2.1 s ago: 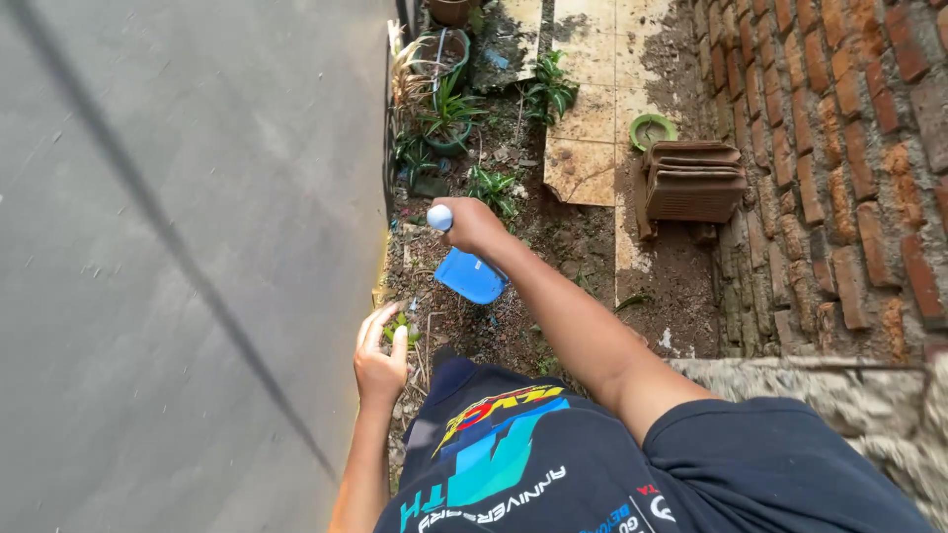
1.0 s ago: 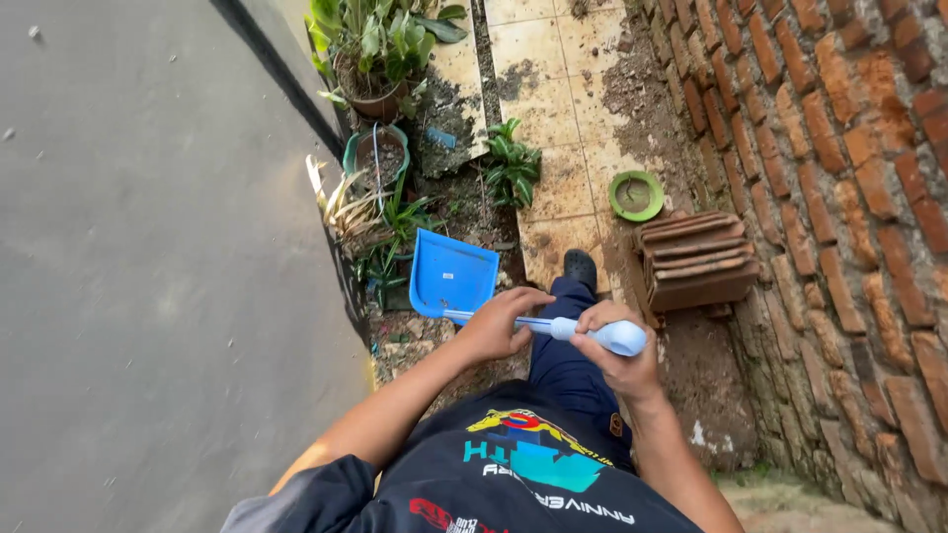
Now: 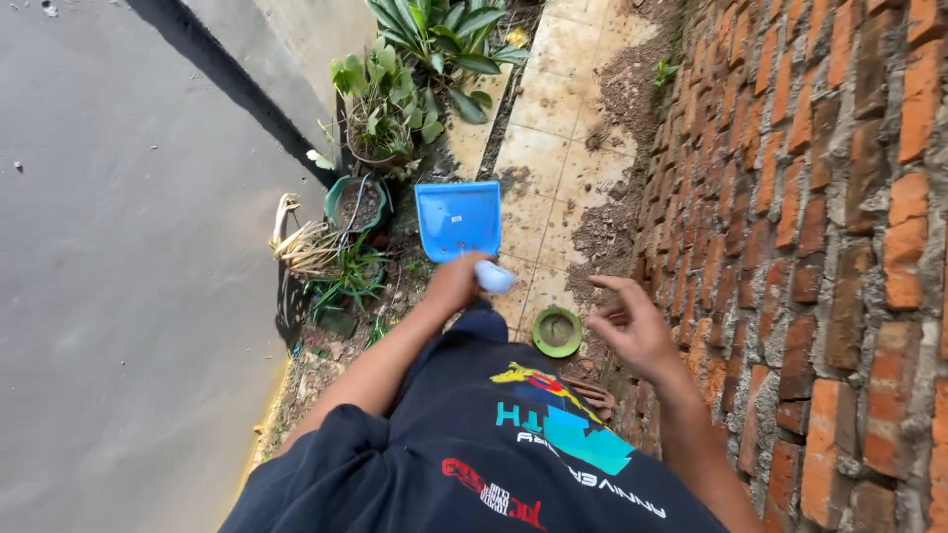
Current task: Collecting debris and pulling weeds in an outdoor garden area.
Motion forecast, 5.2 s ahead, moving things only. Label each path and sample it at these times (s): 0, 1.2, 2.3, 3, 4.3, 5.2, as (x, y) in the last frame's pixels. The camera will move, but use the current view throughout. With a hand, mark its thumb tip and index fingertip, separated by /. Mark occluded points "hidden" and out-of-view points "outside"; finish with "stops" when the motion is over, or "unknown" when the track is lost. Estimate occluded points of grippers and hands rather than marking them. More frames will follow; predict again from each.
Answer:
blue long-handled dustpan: (458, 222) (541, 51) outside outside outside outside
left hand: (485, 281)/(492, 267) (528, 54)/(522, 60) outside outside outside outside
right hand: (588, 321)/(592, 280) (724, 50)/(720, 46) (688, 14)/(687, 15) (687, 35)/(687, 37) (662, 59)/(663, 65) (657, 58)/(656, 61)

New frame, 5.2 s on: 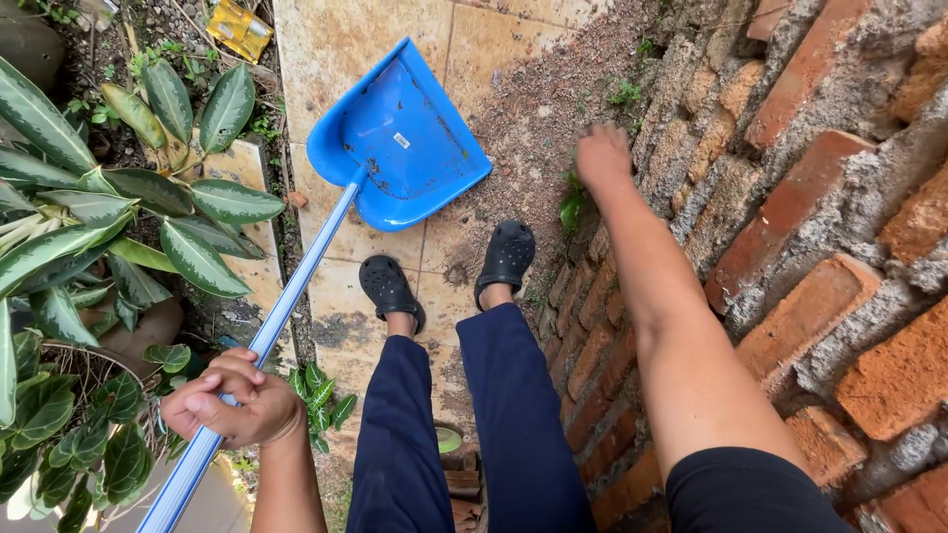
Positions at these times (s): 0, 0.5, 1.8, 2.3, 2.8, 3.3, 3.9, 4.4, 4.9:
blue long-handled dustpan: (398, 142) (377, 145) (374, 130) (374, 137) (371, 147) (376, 143) (375, 150) (373, 142) (372, 142)
small green weeds: (624, 96) (624, 96) (624, 96) (602, 126) (603, 134) (604, 141) (604, 141) (604, 141) (610, 126)
left hand: (188, 398)/(205, 386) (182, 411)/(201, 396) (150, 414)/(172, 398) (141, 412)/(166, 399) (150, 415)/(171, 402) (115, 417)/(144, 405) (144, 386)/(151, 395) (147, 374)/(153, 397) (158, 366)/(168, 396)
right hand: (575, 169)/(578, 157) (529, 181)/(512, 162) (490, 174)/(456, 158) (570, 150)/(601, 128) (570, 140)/(568, 132) (573, 169)/(586, 167) (594, 136)/(598, 134) (545, 159)/(548, 152) (601, 137)/(603, 140)

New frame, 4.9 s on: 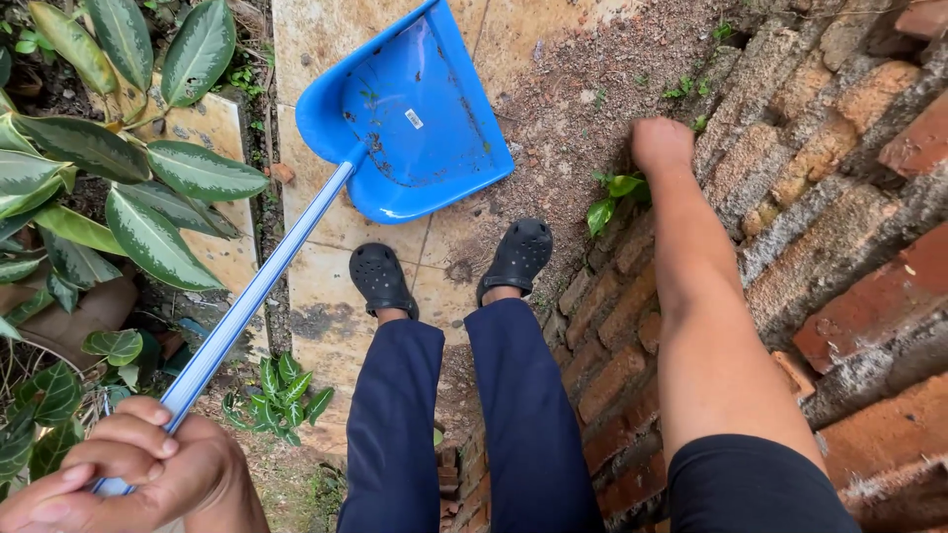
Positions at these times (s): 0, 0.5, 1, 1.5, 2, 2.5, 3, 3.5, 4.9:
blue long-handled dustpan: (406, 121) (385, 137) (246, 264) outside hidden hidden hidden outside outside
small green weeds: (659, 124) (589, 205) (496, 311) outside hidden hidden hidden hidden hidden
left hand: (96, 419)/(109, 462) (42, 507)/(69, 472) (9, 450)/(70, 421) outside unknown
right hand: (647, 136)/(646, 139) (585, 190)/(587, 194) (491, 317)/(495, 317) outside unknown

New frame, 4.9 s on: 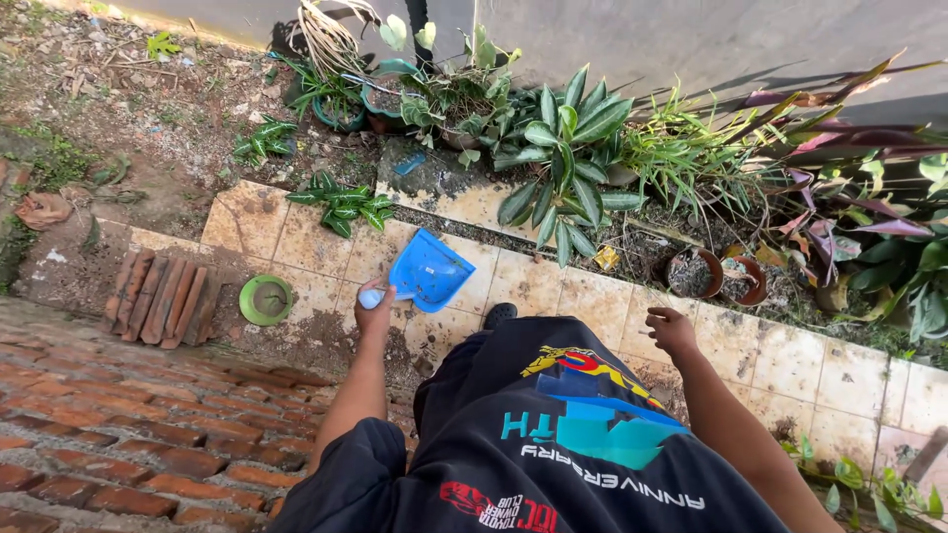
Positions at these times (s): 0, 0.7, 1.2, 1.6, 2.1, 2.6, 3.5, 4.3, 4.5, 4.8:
left hand: (394, 285)/(379, 279) (414, 305)/(380, 315) (528, 234)/(513, 233) (608, 239)/(598, 234) (575, 227)/(569, 224) (537, 196)/(535, 196) (558, 124)/(523, 107) (558, 142)/(547, 121) (559, 153)/(550, 148) (556, 157)/(554, 150)
right hand: (649, 317)/(647, 310) (670, 322)/(667, 315) (765, 328)/(758, 320) (783, 311)/(774, 305) (677, 192)/(668, 190) (608, 149)/(602, 148) (550, 139)/(531, 129) (543, 134)/(531, 125) (552, 139)/(544, 134) (579, 140)/(576, 138)

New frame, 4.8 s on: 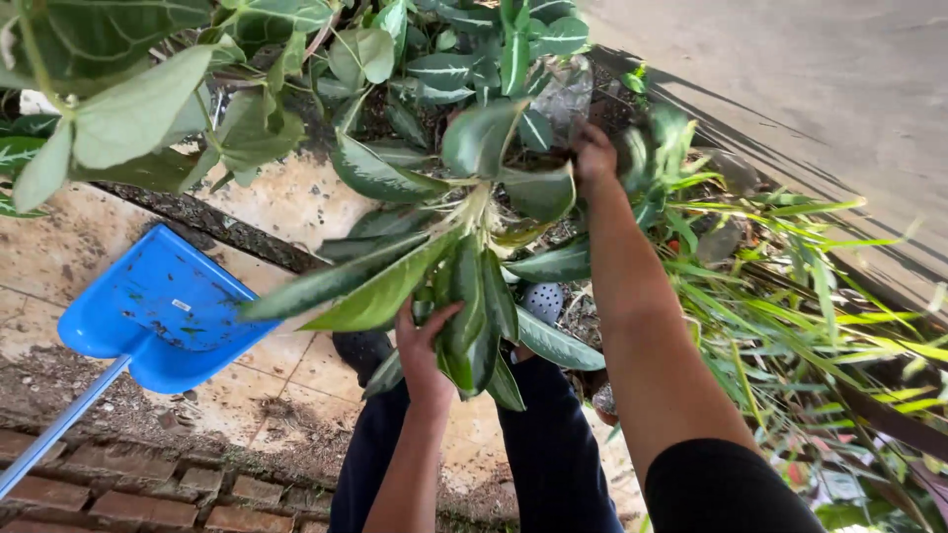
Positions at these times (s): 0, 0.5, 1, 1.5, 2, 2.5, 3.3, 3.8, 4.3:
crumpled clear plastic: (561, 98) (623, 121) (576, 115) (498, 182) (412, 256) (316, 339) (159, 348) stops
left hand: (457, 322)/(459, 304) (443, 302)/(438, 281) (454, 310)/(454, 286) (475, 329)/(470, 302) (481, 345)/(473, 308) (271, 470)/(253, 483) (204, 450)/(180, 451) (242, 444)/(201, 417) (343, 483)/(319, 451)
right hand: (583, 133)/(580, 122) (614, 152)/(647, 139) (543, 159)/(555, 137) (529, 195)/(543, 178) (542, 243)/(545, 235) (271, 436)/(268, 426) (199, 389)/(166, 358) (365, 354)/(366, 328) (401, 392)/(405, 366)

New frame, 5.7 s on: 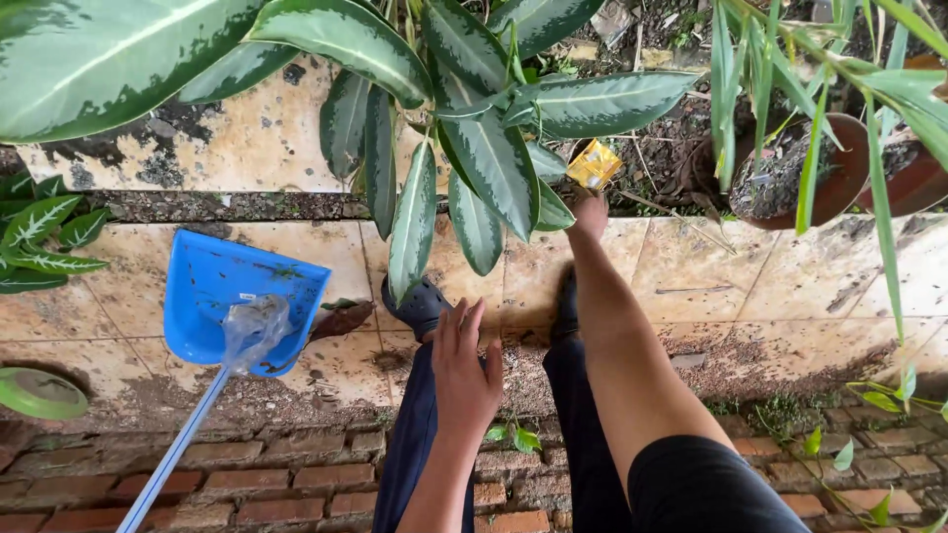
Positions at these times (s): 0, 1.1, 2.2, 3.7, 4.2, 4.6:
dry leaves and twigs: (693, 178) (693, 178) (692, 182) (676, 186) (653, 235) (687, 179)
left hand: (494, 339)/(480, 303) (541, 338)/(532, 301) (590, 340)/(582, 301) (621, 364)/(622, 321) (642, 366)/(646, 325) (650, 369)/(651, 329)
right hand: (570, 201)/(573, 189) (588, 191)/(590, 192) (659, 213)/(704, 170) (687, 203)/(699, 182) (610, 245)/(609, 238) (697, 201)/(694, 205)

